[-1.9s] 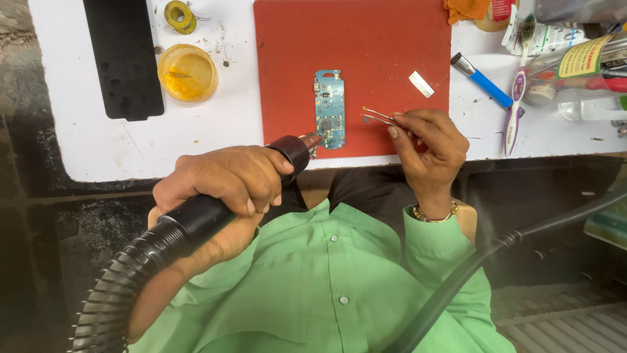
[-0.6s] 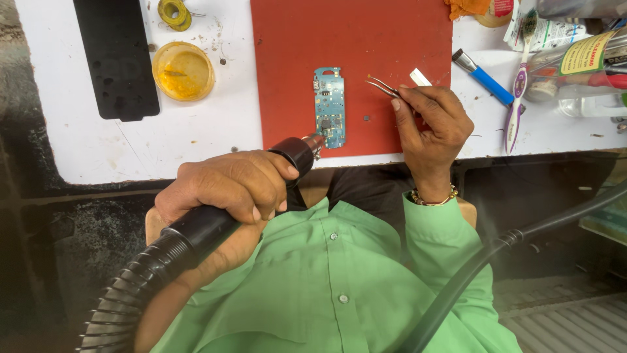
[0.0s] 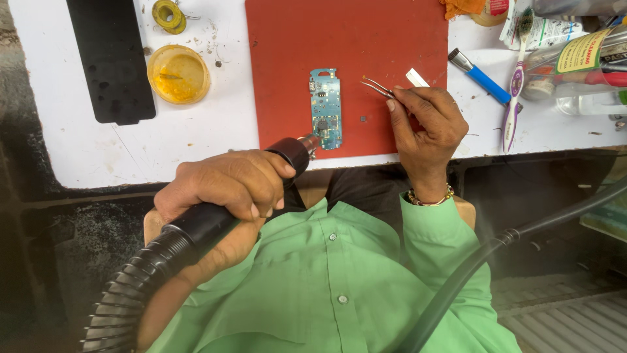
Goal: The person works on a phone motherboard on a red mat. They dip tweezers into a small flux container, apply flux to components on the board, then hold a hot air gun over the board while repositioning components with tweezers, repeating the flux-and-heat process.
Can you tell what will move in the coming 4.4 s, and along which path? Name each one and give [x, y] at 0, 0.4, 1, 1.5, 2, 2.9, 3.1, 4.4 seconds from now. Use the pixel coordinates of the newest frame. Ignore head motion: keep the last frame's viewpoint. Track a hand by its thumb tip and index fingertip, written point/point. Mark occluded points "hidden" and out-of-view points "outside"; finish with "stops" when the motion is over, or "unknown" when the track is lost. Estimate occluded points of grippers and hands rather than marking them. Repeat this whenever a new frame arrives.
black hot air gun: [230, 200] [231, 190] [231, 192] [217, 198] [211, 209] [207, 211] [209, 209] [215, 200]
curved metal tweezers: [390, 95] [392, 91] [384, 77] [391, 89] [391, 110] [386, 127] [387, 125] [388, 122]
left hand: [274, 208]/[249, 212] [277, 202]/[249, 201] [283, 196]/[251, 203] [271, 204]/[236, 210] [257, 219]/[231, 223] [206, 227]/[227, 225] [221, 222]/[232, 224] [263, 210]/[237, 214]
right hand: [390, 98]/[399, 88] [390, 95]/[400, 84] [386, 79]/[391, 70] [395, 90]/[399, 82] [394, 116]/[396, 107] [387, 129]/[392, 119] [387, 127]/[393, 117] [392, 125]/[395, 114]

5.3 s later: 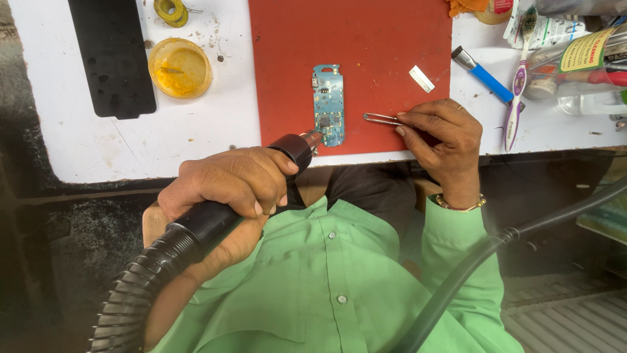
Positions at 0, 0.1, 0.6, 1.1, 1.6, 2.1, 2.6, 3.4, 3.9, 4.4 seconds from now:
black hot air gun: [232, 196] [232, 197] [230, 195] [237, 189] [248, 174] [251, 165] [261, 152] [262, 147] [274, 139] [279, 130]
curved metal tweezers: [397, 121] [396, 121] [395, 120] [396, 119] [399, 113] [400, 108] [405, 102] [408, 100] [414, 94] [392, 96]
tiny dark chip: [366, 117] [366, 116] [364, 115] [365, 114] [370, 108] [372, 101] [379, 93] [384, 88] [393, 78] [371, 78]
left hand: [257, 208]/[250, 215] [265, 206]/[253, 212] [239, 209]/[252, 210] [239, 203]/[257, 202] [276, 186]/[269, 187] [188, 183]/[269, 180] [209, 171]/[280, 170] [200, 166]/[281, 167] [212, 157]/[291, 159] [214, 143]/[296, 150]
right hand: [399, 124]/[404, 113] [399, 125]/[404, 113] [397, 124]/[403, 113] [398, 121]/[403, 111] [401, 116]/[407, 105] [403, 112]/[409, 101] [408, 106]/[414, 94] [410, 103]/[417, 91] [416, 98]/[423, 86] [396, 101]/[402, 89]

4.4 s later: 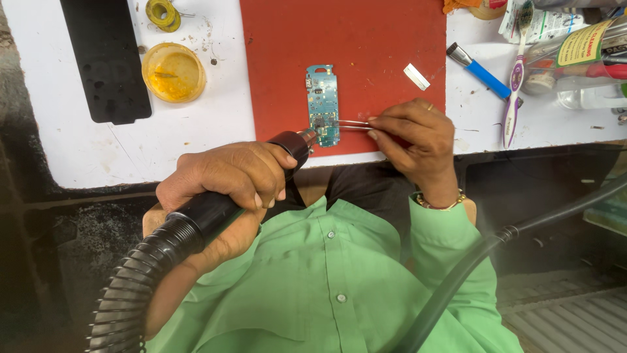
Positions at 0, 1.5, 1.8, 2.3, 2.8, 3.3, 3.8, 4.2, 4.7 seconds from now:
black hot air gun: [231, 190] [238, 180] [239, 182] [231, 186] [220, 182] [216, 180] [215, 176] [209, 174] [206, 168]
curved metal tweezers: [366, 126] [359, 123] [360, 124] [366, 120] [397, 69] [382, 69] [380, 69] [375, 78] [350, 119]
tiny dark chip: [332, 124] [330, 118] [331, 119] [312, 113] [312, 113] [312, 113] [312, 113] [312, 113] [302, 104]
left hand: [158, 216]/[253, 203] [198, 198]/[262, 201] [226, 198]/[261, 200] [279, 193]/[255, 198] [271, 189]/[243, 193] [262, 189]/[241, 192] [243, 196]/[238, 194] [263, 180]/[235, 183] [254, 180]/[230, 183]
right hand: [372, 130]/[375, 120] [363, 126]/[364, 119] [364, 128]/[364, 119] [370, 122]/[373, 111] [401, 76]/[407, 63] [389, 76]/[392, 64] [387, 76]/[388, 64] [382, 89]/[385, 76] [358, 122]/[355, 112]

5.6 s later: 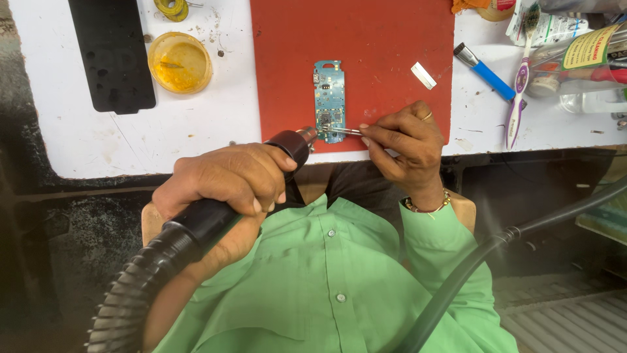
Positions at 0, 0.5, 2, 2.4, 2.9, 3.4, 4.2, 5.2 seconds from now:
black hot air gun: [229, 194] [155, 241] [140, 248] [138, 249] [140, 249] [151, 237] [207, 167] [208, 168]
curved metal tweezers: [360, 132] [400, 98] [383, 112] [355, 132] [356, 132] [354, 130] [348, 125] [345, 125]
tiny dark chip: [326, 127] [321, 123] [321, 123] [318, 123] [320, 123] [313, 120] stops
left hand: [271, 201]/[250, 205] [186, 270]/[167, 247] [142, 309]/[148, 254] [151, 309]/[149, 258] [145, 321]/[157, 255] [171, 279]/[172, 241] [113, 272]/[220, 170] [125, 266]/[223, 171]
right hand: [367, 134]/[365, 126] [405, 108]/[409, 96] [390, 118]/[391, 107] [362, 135]/[361, 126] [363, 134]/[362, 127] [360, 132]/[360, 123] [356, 126]/[355, 119] [354, 127]/[350, 120]

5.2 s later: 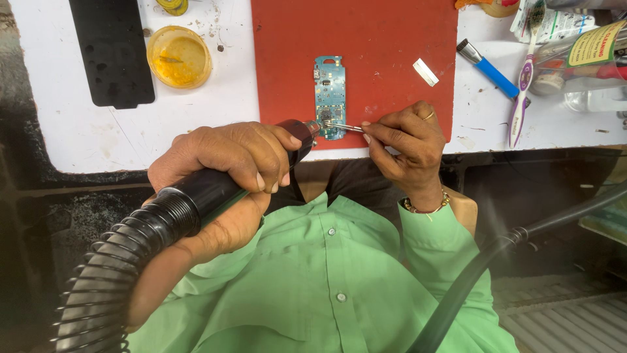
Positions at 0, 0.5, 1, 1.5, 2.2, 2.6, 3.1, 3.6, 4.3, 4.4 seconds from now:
curved metal tweezers: [362, 129] [365, 131] [365, 130] [365, 130] [364, 131] [365, 129] [365, 129] [369, 130] [382, 144] [383, 141]
left hand: [159, 273]/[248, 176] [166, 259]/[250, 180] [161, 263]/[251, 178] [152, 250]/[250, 180] [139, 234]/[249, 183] [154, 238]/[251, 183] [137, 233]/[250, 186] [141, 227]/[251, 184] [152, 215]/[247, 180] [147, 206]/[246, 179]
right hand: [370, 132]/[368, 125] [375, 133]/[372, 126] [372, 131]/[370, 125] [372, 131]/[371, 125] [373, 132]/[370, 125] [374, 130]/[372, 124] [373, 130]/[372, 124] [375, 133]/[375, 124] [379, 146]/[390, 136] [381, 146]/[390, 135]

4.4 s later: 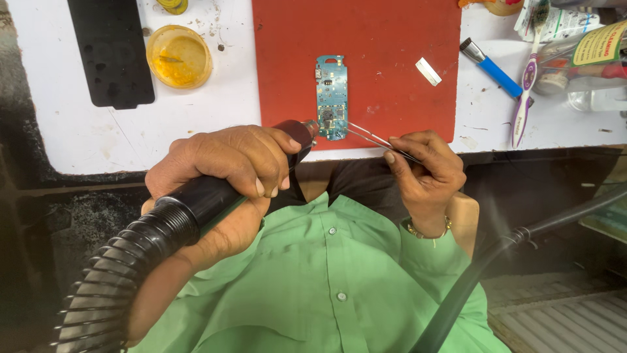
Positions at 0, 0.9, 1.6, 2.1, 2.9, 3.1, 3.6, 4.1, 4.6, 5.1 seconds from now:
black hot air gun: [234, 178] [233, 172] [234, 172] [230, 169] [229, 170] [229, 170] [227, 170] [228, 170] [228, 170] [221, 170]
curved metal tweezers: [387, 145] [369, 137] [368, 137] [370, 142] [367, 140] [367, 140] [370, 140] [368, 138] [368, 136] [381, 133]
left hand: [151, 224]/[251, 190] [144, 203]/[252, 186] [150, 203]/[252, 186] [134, 208]/[250, 182] [153, 203]/[249, 181] [142, 202]/[249, 182] [144, 203]/[248, 181] [132, 206]/[248, 181] [134, 199]/[247, 182] [165, 206]/[242, 179]
right hand: [385, 150]/[394, 139] [372, 140]/[377, 132] [370, 140]/[376, 132] [372, 144]/[378, 136] [370, 143]/[375, 135] [369, 143]/[375, 135] [374, 142]/[378, 133] [372, 141]/[378, 131] [372, 140]/[378, 130] [384, 134]/[389, 128]

